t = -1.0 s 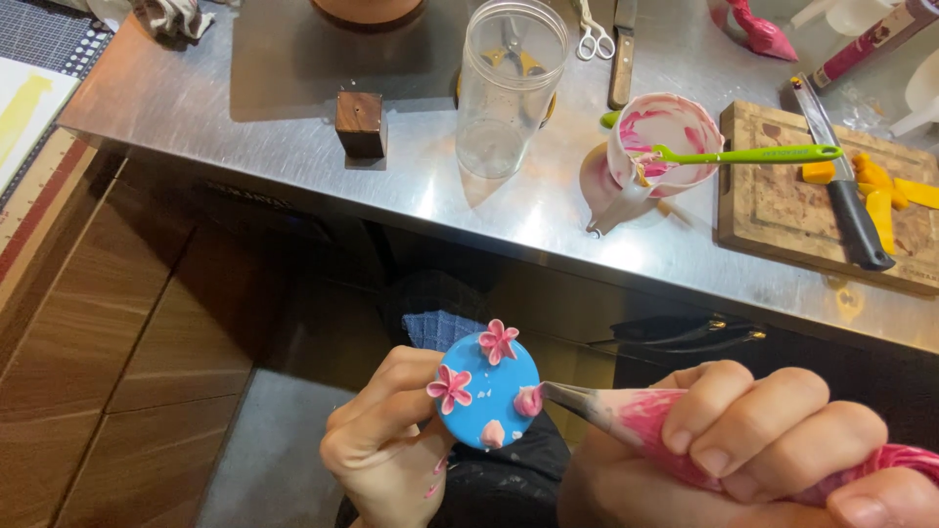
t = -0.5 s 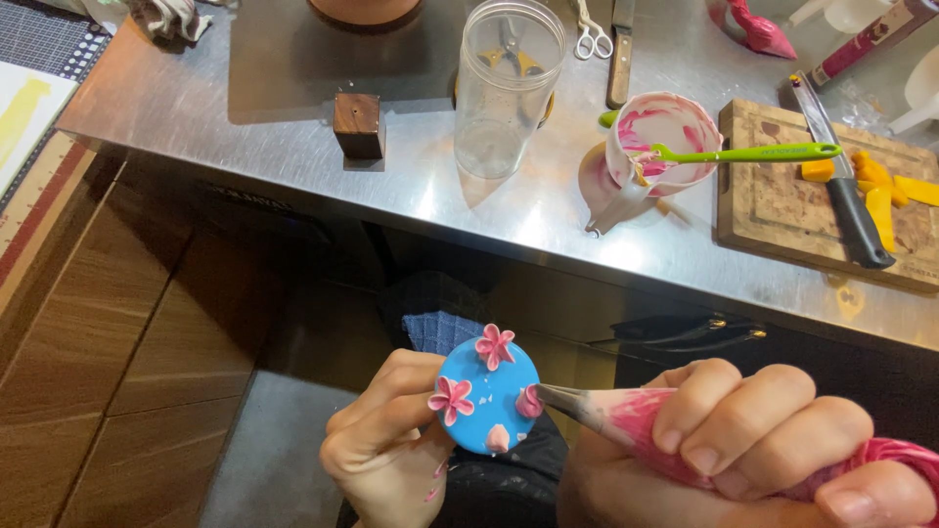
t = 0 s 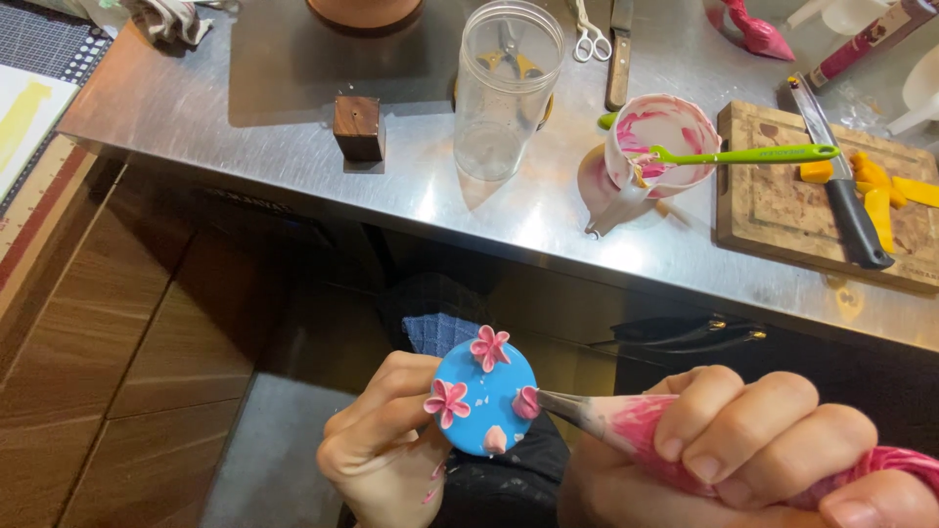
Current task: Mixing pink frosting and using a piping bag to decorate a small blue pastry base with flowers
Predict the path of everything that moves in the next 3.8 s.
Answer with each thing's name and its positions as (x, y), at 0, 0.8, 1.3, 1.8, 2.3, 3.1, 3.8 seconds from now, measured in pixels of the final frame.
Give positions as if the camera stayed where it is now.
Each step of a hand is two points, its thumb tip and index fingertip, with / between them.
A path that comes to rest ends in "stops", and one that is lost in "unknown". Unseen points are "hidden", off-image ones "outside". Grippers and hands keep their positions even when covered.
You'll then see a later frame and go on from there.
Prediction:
blue flower nail with pink frosting flowers: (486, 396) (487, 415) (490, 415) (492, 420) (496, 420) (494, 425) (499, 431)
pink frosting piping bag with metal tip: (716, 443) (728, 418) (714, 411) (718, 409) (716, 408) (732, 463) (685, 434)
left hand: (475, 407)/(461, 412) (482, 422)/(453, 424) (484, 426)/(461, 427) (486, 424)/(462, 437) (477, 428)/(469, 432) (478, 452)/(472, 436) (476, 429)/(478, 436)
right hand: (880, 526)/(820, 514) outside/(829, 458) outside/(802, 452) outside/(811, 458) outside/(799, 452) (937, 497)/outside (878, 526)/(766, 483)

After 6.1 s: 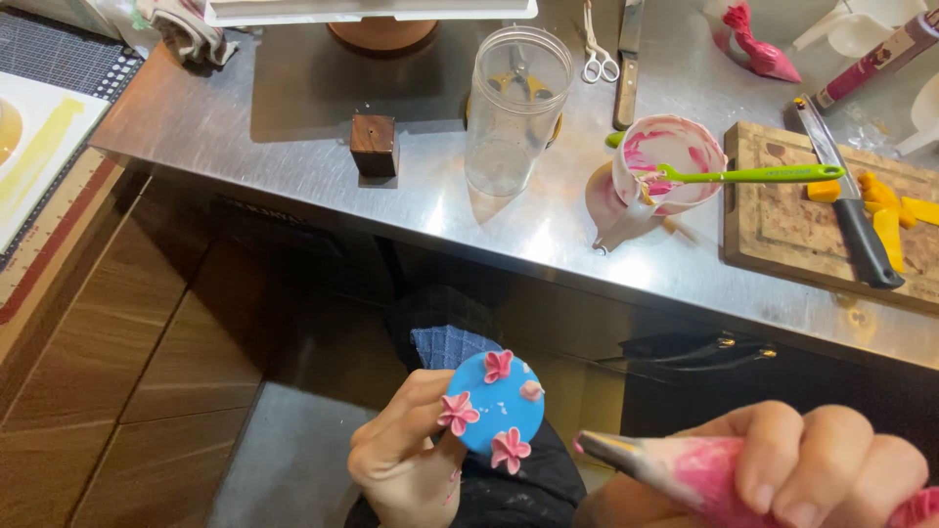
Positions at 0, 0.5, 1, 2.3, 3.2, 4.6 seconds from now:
blue flower nail with pink frosting flowers: (494, 403) (520, 400) (524, 405) (521, 409) (514, 409) (504, 403)
pink frosting piping bag with metal tip: (741, 478) (697, 458) (679, 451) (682, 463) (710, 502) (695, 476)
left hand: (494, 406)/(478, 406) (513, 413)/(500, 411) (516, 411)/(501, 419) (514, 413)/(497, 426) (504, 417)/(493, 422) (501, 413)/(485, 415)
right hand: (888, 519)/outside outside/(776, 519) (795, 507)/(746, 508) (772, 519)/(743, 517) (729, 460)/(736, 517) (863, 527)/outside

